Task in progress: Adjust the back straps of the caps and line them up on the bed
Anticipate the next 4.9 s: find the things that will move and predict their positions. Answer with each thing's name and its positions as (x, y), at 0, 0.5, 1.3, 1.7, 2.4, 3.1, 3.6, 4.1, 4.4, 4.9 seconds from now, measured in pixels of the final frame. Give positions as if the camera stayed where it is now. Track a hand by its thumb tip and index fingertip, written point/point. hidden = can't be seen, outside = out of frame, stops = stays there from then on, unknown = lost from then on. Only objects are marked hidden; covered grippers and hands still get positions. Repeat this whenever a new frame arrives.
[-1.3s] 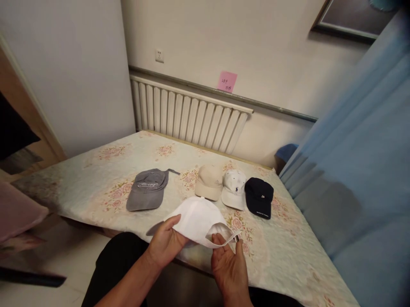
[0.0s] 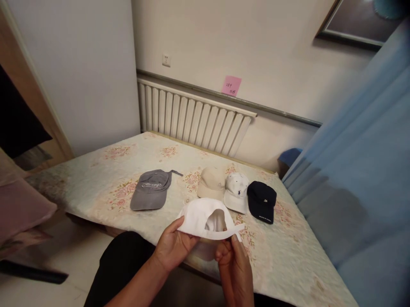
white cap with black CK logo: (206, 222) (211, 226) (213, 233) (207, 245) (204, 247) (202, 248) (202, 248) (201, 249) (200, 255) (199, 256)
left hand: (187, 217)/(192, 209) (196, 221)/(202, 216) (200, 214)/(203, 214) (197, 218)/(200, 219) (190, 219)/(193, 225) (188, 225)/(191, 238) (201, 223)/(206, 221) (203, 225)/(206, 222) (207, 229)/(209, 226) (205, 230)/(208, 227)
right hand: (233, 232)/(228, 225) (233, 232)/(224, 242) (225, 223)/(220, 233) (219, 223)/(214, 228) (213, 225)/(210, 228) (214, 226)/(210, 230) (214, 226)/(210, 229) (213, 225)/(209, 230) (213, 226)/(208, 232) (212, 227)/(207, 238)

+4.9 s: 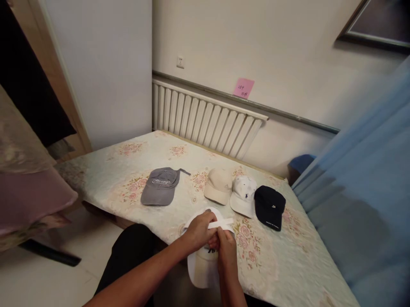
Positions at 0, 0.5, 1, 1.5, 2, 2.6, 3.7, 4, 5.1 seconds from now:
white cap with black CK logo: (205, 254) (205, 255) (204, 255) (204, 256) (203, 256) (202, 255) (201, 254) (204, 251) (207, 224)
left hand: (212, 229)/(215, 226) (213, 230)/(215, 227) (212, 230)/(214, 227) (211, 230)/(213, 228) (212, 233)/(213, 227) (210, 232)/(211, 227) (207, 228)/(209, 225) (208, 226)/(209, 223) (202, 189)/(202, 192)
right hand: (220, 227)/(214, 237) (220, 228)/(214, 238) (218, 228)/(213, 238) (217, 228)/(213, 236) (217, 225)/(215, 222) (223, 225)/(221, 223) (218, 228)/(216, 229) (222, 233)/(221, 229) (231, 202)/(228, 197)

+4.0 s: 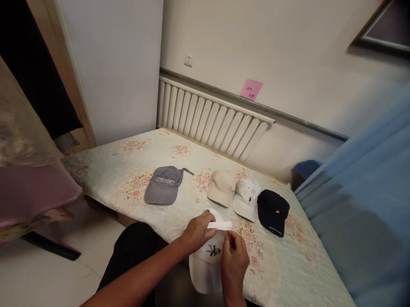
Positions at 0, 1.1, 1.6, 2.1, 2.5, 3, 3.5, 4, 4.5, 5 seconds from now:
white cap with black CK logo: (208, 254) (212, 227) (205, 225) (203, 228) (202, 228) stops
left hand: (213, 229)/(214, 225) (208, 190)/(207, 193) (206, 198)/(207, 200) (202, 194)/(202, 199) (198, 192)/(198, 198) (199, 195)/(200, 199) (205, 204)/(206, 202) stops
right hand: (227, 236)/(226, 232) (237, 205)/(234, 200) (223, 202)/(222, 202) (219, 202)/(219, 203) (218, 202)/(219, 204) (217, 203)/(217, 204) (211, 205)/(210, 204) (210, 206)/(210, 205) (208, 207)/(210, 205) (206, 205)/(206, 203)

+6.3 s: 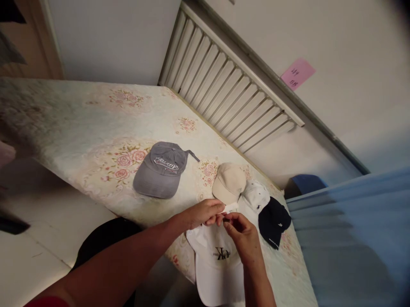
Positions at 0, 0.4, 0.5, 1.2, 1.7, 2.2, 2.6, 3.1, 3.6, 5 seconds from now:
left hand: (227, 207)/(223, 215) (222, 215)/(218, 217) (222, 218)/(218, 220) (223, 220)/(217, 223) (224, 220)/(217, 222) (224, 220)/(218, 224) (227, 222)/(221, 227) (226, 225)/(221, 227) (227, 222)/(220, 226) (223, 222)/(222, 219)
right hand: (225, 222)/(225, 219) (238, 223)/(240, 219) (239, 224)/(242, 219) (239, 224)/(242, 219) (238, 225)/(240, 219) (236, 225)/(239, 219) (235, 226)/(237, 220) (227, 226)/(229, 221) (231, 223)/(231, 223) (246, 224)/(245, 223)

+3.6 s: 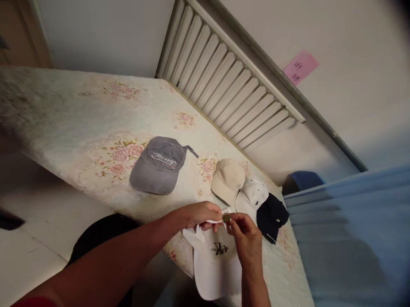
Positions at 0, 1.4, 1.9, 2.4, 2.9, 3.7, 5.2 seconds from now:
white cap with black CK logo: (215, 251) (218, 250) (207, 251) (215, 248) (224, 243) (225, 243) (216, 248)
left hand: (226, 219)/(219, 223) (222, 219)/(221, 215) (222, 220)/(223, 217) (224, 229)/(230, 204) (210, 214)/(215, 202) (210, 213)/(216, 201) (224, 221)/(229, 218)
right hand: (230, 220)/(230, 219) (244, 221)/(243, 220) (233, 226)/(221, 219) (244, 215)/(239, 210) (258, 227)/(253, 214) (265, 224)/(259, 211) (233, 224)/(236, 225)

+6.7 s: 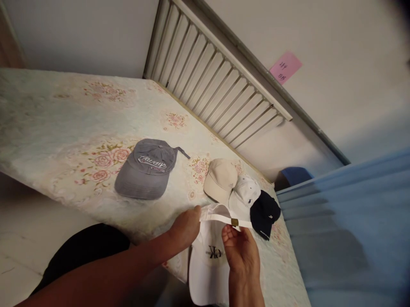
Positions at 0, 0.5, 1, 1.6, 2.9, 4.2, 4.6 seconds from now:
white cap with black CK logo: (212, 248) (215, 245) (239, 234) (272, 253) (282, 267) (277, 267) (276, 267)
left hand: (197, 220)/(201, 216) (201, 219)/(204, 206) (229, 252)/(233, 246) (239, 237)/(242, 222) (240, 239)/(245, 225) stops
right hand: (238, 223)/(239, 221) (248, 222)/(245, 211) (280, 233)/(278, 219) (316, 281)/(308, 265) outside/(324, 270) (318, 301)/(306, 267) (317, 302)/(306, 268)

